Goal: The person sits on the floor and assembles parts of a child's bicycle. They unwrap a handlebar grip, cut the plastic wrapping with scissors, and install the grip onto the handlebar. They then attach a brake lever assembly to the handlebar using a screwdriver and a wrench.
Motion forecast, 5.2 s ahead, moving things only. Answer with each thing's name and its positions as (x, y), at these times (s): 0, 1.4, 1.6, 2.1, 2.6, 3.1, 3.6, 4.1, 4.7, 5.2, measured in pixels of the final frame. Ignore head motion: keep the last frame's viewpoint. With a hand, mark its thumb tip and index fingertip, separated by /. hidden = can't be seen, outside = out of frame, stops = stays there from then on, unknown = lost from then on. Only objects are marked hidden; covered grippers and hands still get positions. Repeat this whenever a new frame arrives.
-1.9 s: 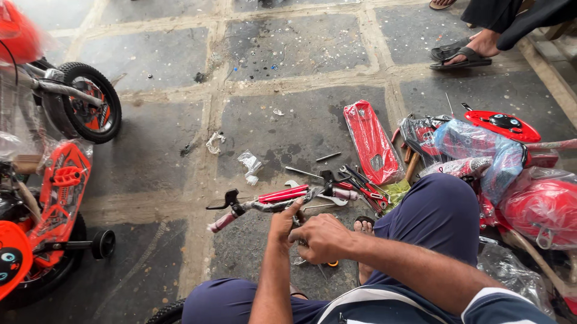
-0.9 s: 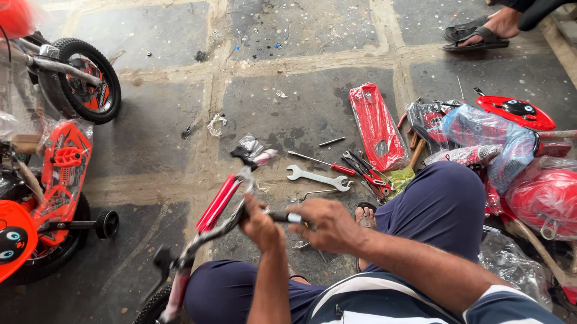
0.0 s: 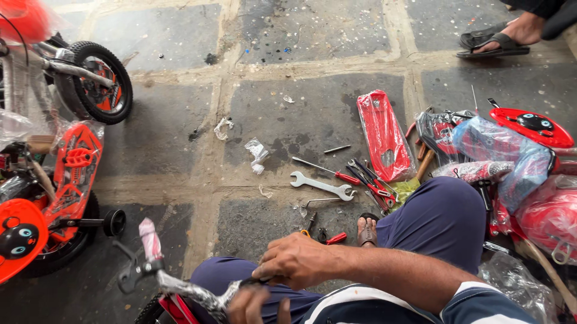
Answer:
child's bicycle handlebar with black stem, red pad and pink grips: (216, 302) (223, 291) (222, 294) (229, 291) (224, 289) (225, 288) (209, 287) (205, 280) (194, 278) (182, 254)
left hand: (279, 288)/(259, 281) (281, 270)/(276, 253) (286, 272)/(281, 257) (291, 275)/(287, 257) (291, 272)/(285, 256) (293, 271)/(281, 256) (265, 259)/(255, 242) (265, 252)/(254, 237) (252, 245)/(241, 237) (129, 241)/(140, 226)
right hand: (272, 284)/(256, 276) (269, 311)/(258, 254) (274, 317)/(259, 260) (271, 245)/(259, 254) (281, 223)/(268, 249) (261, 234)/(260, 249) (257, 267)/(251, 240) (300, 199)/(295, 197) (302, 242)/(306, 231) (264, 214)/(258, 215)

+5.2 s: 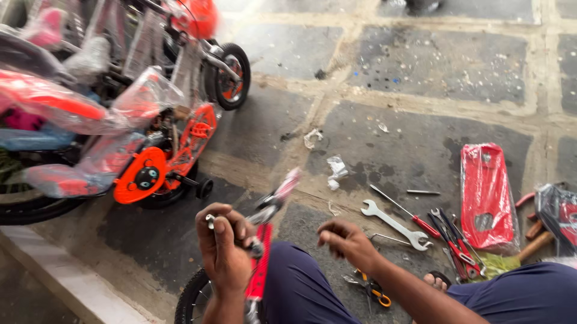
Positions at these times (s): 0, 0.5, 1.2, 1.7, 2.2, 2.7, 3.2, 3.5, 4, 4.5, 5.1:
child's bicycle handlebar with black stem, red pad and pink grips: (253, 249) (320, 269) (308, 269) (306, 274) (301, 274) (299, 272) (296, 270) stops
short black hand tool: hidden (333, 289) (329, 292) (329, 297) (323, 295) (319, 288) (323, 285) stops
left hand: (219, 225)/(228, 215) (257, 220)/(273, 221) (249, 229)/(265, 233) (238, 238)/(261, 237) (233, 237)/(258, 241) (230, 236)/(258, 240) (227, 232)/(261, 231) stops
right hand: (326, 234)/(320, 233) (324, 264)/(318, 273) (318, 269)/(314, 266) (316, 271)/(312, 271) (312, 270)/(305, 273) (310, 270)/(303, 274) (317, 264)/(307, 269) (315, 263)/(307, 269) (318, 261)/(308, 265) (317, 264)/(310, 264) (317, 262)/(309, 271)

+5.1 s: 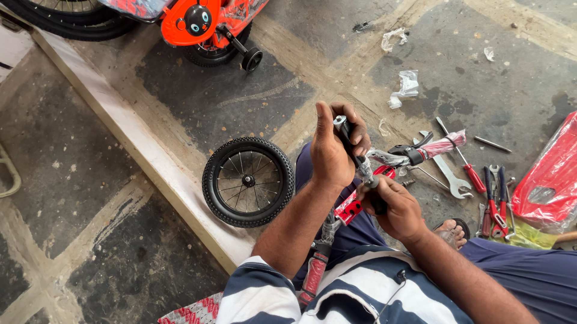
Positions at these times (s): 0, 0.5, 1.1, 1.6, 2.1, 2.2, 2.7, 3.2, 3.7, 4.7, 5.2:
child's bicycle handlebar with black stem, red pad and pink grips: (366, 176) (365, 176) (367, 175) (369, 175) (369, 176) (369, 176) (368, 177) (369, 177) (371, 178) (380, 185) (380, 187)
short black hand tool: (378, 203) (376, 206) (380, 200) (382, 203) (380, 203) (379, 203) (377, 204) (379, 205) (380, 201) (389, 204) (391, 205)
left hand: (315, 107)/(350, 120) (314, 106)/(348, 119) (314, 109)/(351, 115) (328, 119)/(356, 116) (333, 121)/(358, 115) (333, 121)/(360, 113) (330, 121)/(359, 113) (329, 122)/(358, 111) (340, 122)/(370, 118) (393, 158)/(391, 128) (390, 159)/(377, 119)
right hand: (382, 180)/(368, 185) (381, 184)/(368, 186) (383, 183)/(368, 187) (386, 182)/(372, 190) (380, 185)/(371, 185) (380, 188)/(378, 180) (378, 188)/(368, 183) (377, 188)/(375, 177) (380, 186)/(373, 164) (372, 200)/(370, 193) (374, 202)/(376, 190)

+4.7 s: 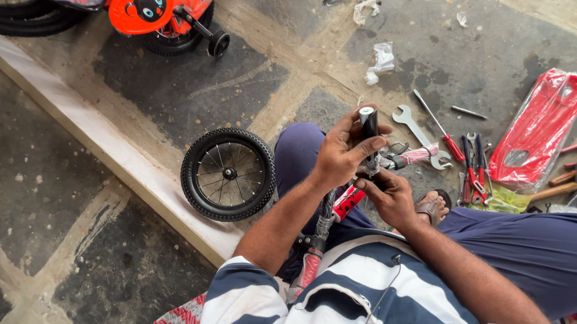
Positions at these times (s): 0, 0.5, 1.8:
child's bicycle handlebar with black stem, red pad and pink grips: (368, 167) (368, 169) (412, 125)
left hand: (379, 139)/(374, 107) (376, 141)/(359, 99) (415, 81)/(413, 73)
right hand: (361, 183)/(358, 176) (363, 185)/(365, 172) (502, 138)/(503, 146)

